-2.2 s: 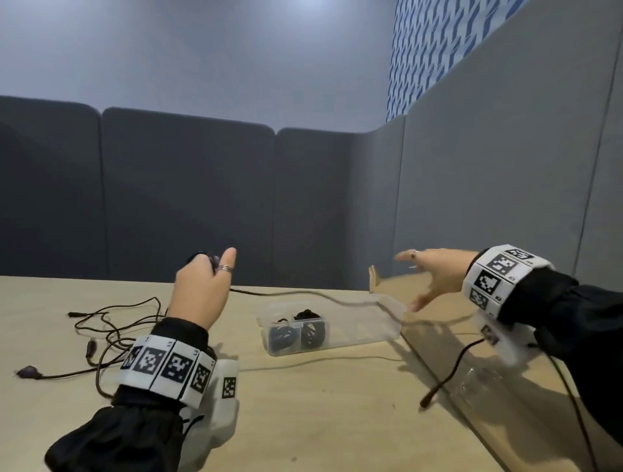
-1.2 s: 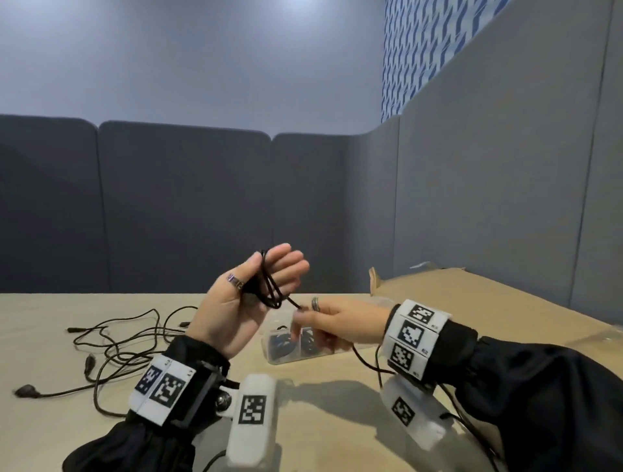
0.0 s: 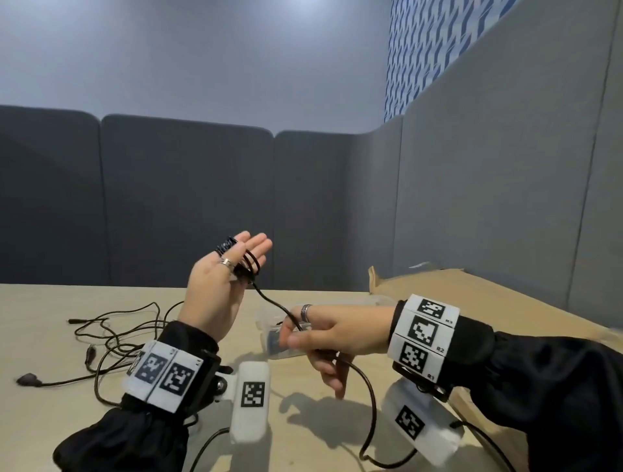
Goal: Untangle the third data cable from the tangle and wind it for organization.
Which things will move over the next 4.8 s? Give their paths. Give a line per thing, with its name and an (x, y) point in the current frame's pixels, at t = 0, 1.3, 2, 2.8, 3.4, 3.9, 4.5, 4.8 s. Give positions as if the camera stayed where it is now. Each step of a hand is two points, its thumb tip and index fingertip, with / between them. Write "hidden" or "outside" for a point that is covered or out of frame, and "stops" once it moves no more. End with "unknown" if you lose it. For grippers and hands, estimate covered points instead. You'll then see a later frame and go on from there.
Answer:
black data cable: (247, 270) (234, 275) (286, 307) (294, 314) (300, 316) (306, 318) stops
left hand: (246, 244)/(254, 232) (254, 278)/(252, 279) (292, 308)/(320, 313) (312, 310)/(314, 325) (313, 298)/(314, 313) (317, 302)/(320, 322) (325, 294)/(314, 322) (319, 310)/(314, 314)
right hand: (286, 340)/(286, 344) (347, 306)/(336, 311) (356, 245)/(367, 268) (307, 280)/(306, 280) (309, 289)/(309, 315) (319, 297)/(307, 314) (321, 293)/(311, 309) (321, 298)/(311, 306)

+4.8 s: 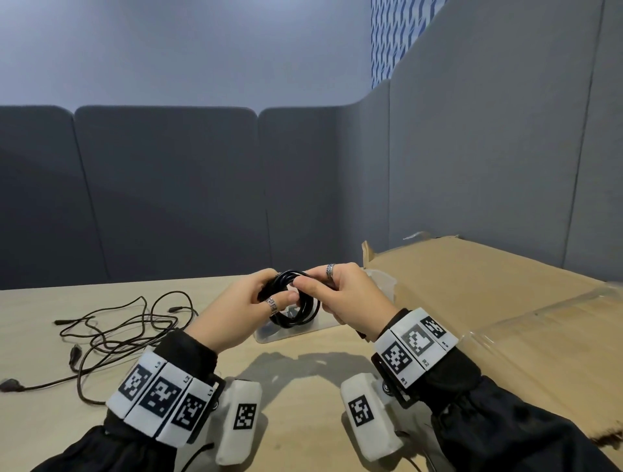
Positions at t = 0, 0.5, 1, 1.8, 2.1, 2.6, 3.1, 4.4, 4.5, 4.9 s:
black data cable: (290, 298) (293, 303) (292, 290) (303, 290) (302, 287) (284, 283) (290, 304) (291, 290) (292, 296) (287, 303)
left hand: (298, 290)/(294, 294) (303, 291)/(300, 300) (280, 262)/(287, 278) (292, 258)/(292, 279) (294, 258)/(311, 276) (271, 255)/(280, 274) (294, 274)/(307, 278) (308, 284)/(295, 287) (324, 312)/(295, 294) (304, 324)/(310, 276)
right hand: (299, 277)/(291, 286) (297, 275)/(302, 299) (300, 268)/(304, 283) (329, 245)/(316, 247) (314, 253)/(298, 262) (299, 275)/(305, 277) (318, 253)/(309, 258) (297, 260)/(286, 292) (300, 266)/(292, 301) (297, 278)/(301, 318)

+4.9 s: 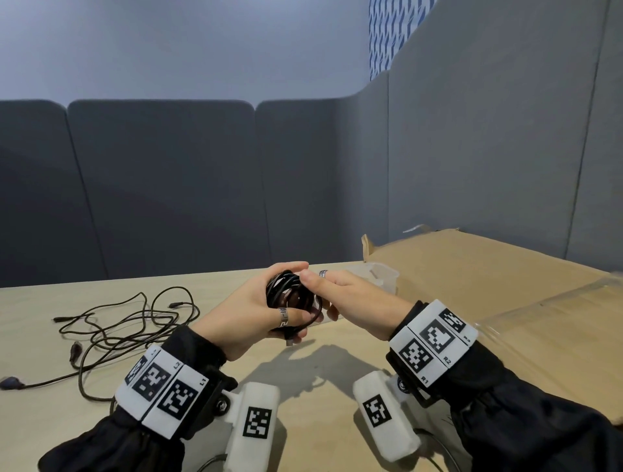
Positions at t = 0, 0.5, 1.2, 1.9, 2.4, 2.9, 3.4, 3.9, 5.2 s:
black data cable: (291, 297) (292, 291) (320, 241) (326, 283) (328, 290) (331, 302) stops
black data cable: (134, 331) (134, 331) (134, 331) (134, 331) (134, 331) (134, 331) (134, 331) (134, 331) (298, 210)
left hand: (308, 318)/(313, 269) (325, 322)/(320, 265) (334, 261)/(311, 201) (304, 292)/(310, 280) (296, 290)/(321, 297) (295, 292)/(319, 299) (288, 286)/(295, 282) (134, 426)/(158, 383) (233, 222)/(229, 250)
right hand: (300, 271)/(305, 312) (295, 273)/(300, 282) (310, 229)/(305, 235) (312, 277)/(328, 272) (327, 280)/(325, 279) (325, 286)/(331, 286) (326, 278)/(327, 278) (235, 349)/(229, 339) (381, 206)/(396, 195)

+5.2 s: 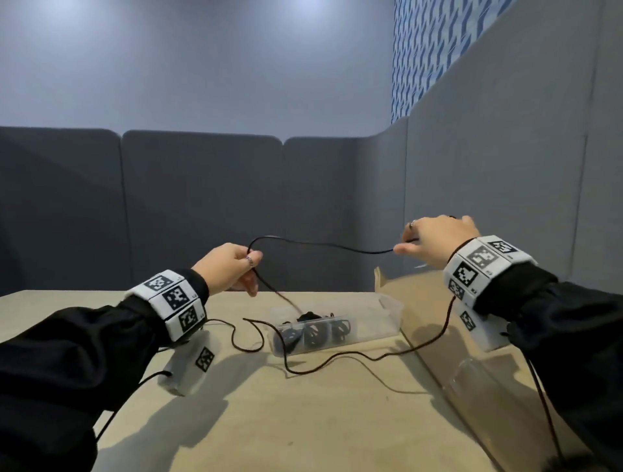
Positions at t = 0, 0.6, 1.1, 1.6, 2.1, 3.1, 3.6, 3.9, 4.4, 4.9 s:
black data cable: (316, 244) (348, 234) (321, 269) (297, 304) (281, 282) (240, 265) (293, 282) (298, 279) (255, 269) (250, 284)
left hand: (262, 250)/(256, 273) (302, 293)/(300, 304) (297, 248)/(325, 244) (288, 276)/(293, 289) (277, 255)/(287, 236) (225, 237)/(233, 221) (251, 261)/(260, 257) (299, 269)/(315, 296) (246, 243)/(265, 228) (242, 251)/(240, 236)
right hand: (388, 246)/(402, 237) (398, 182)/(405, 209) (313, 293)/(313, 298) (320, 306)/(316, 318) (290, 356)/(285, 352) (322, 343)/(322, 346) (366, 258)/(378, 258) (358, 214)/(364, 239) (295, 365)/(265, 350) (368, 287)/(379, 283)

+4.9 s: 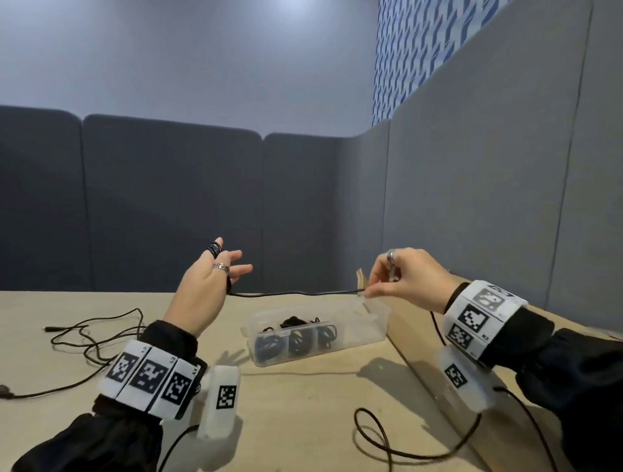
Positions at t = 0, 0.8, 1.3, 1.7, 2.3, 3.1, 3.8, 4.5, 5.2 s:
black data cable: (232, 288) (238, 278) (233, 270) (263, 285) (265, 301) (217, 263) (247, 284) (246, 266) (215, 263)
left hand: (224, 250)/(221, 233) (248, 247)/(287, 242) (225, 244)/(259, 226) (302, 295)/(288, 261) (296, 313)/(293, 321) (210, 238)/(232, 237) (284, 309)/(279, 277) (243, 262)/(254, 284) (222, 245)/(227, 232)
right hand: (361, 291)/(374, 288) (294, 294)/(303, 303) (290, 309)/(306, 318) (282, 341)/(275, 344) (367, 236)/(359, 250) (335, 291)/(346, 298) (317, 320)/(307, 316) (359, 241)/(371, 261) (294, 328)/(295, 345)

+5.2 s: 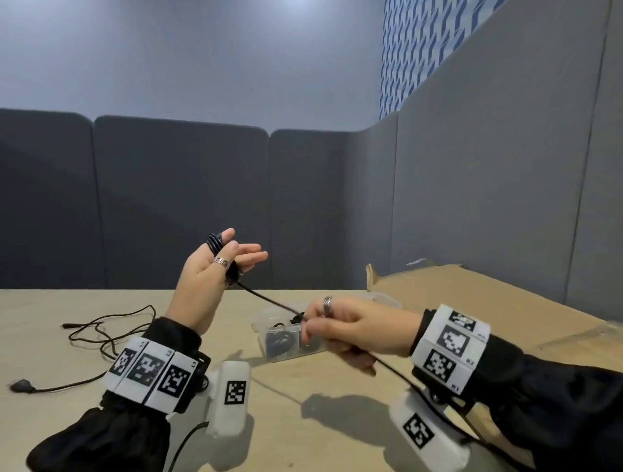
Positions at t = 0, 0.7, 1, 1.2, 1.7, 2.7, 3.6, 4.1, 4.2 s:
black data cable: (225, 259) (211, 260) (251, 271) (267, 285) (209, 261) (212, 255) (290, 292) (298, 302) (303, 301)
left hand: (231, 241)/(236, 228) (205, 229)/(227, 218) (264, 244)/(271, 240) (287, 284)/(299, 291) (227, 246)/(238, 261) (205, 232)/(218, 218) (278, 262)/(274, 288) (305, 284)/(306, 300) (311, 290)/(307, 308)
right hand: (305, 323)/(306, 341) (340, 320)/(347, 339) (289, 342)/(290, 363) (319, 257)/(320, 281) (332, 294)/(327, 310) (307, 309)/(314, 316) (291, 287)/(279, 296) (311, 278)/(307, 305) (313, 276)/(317, 309)

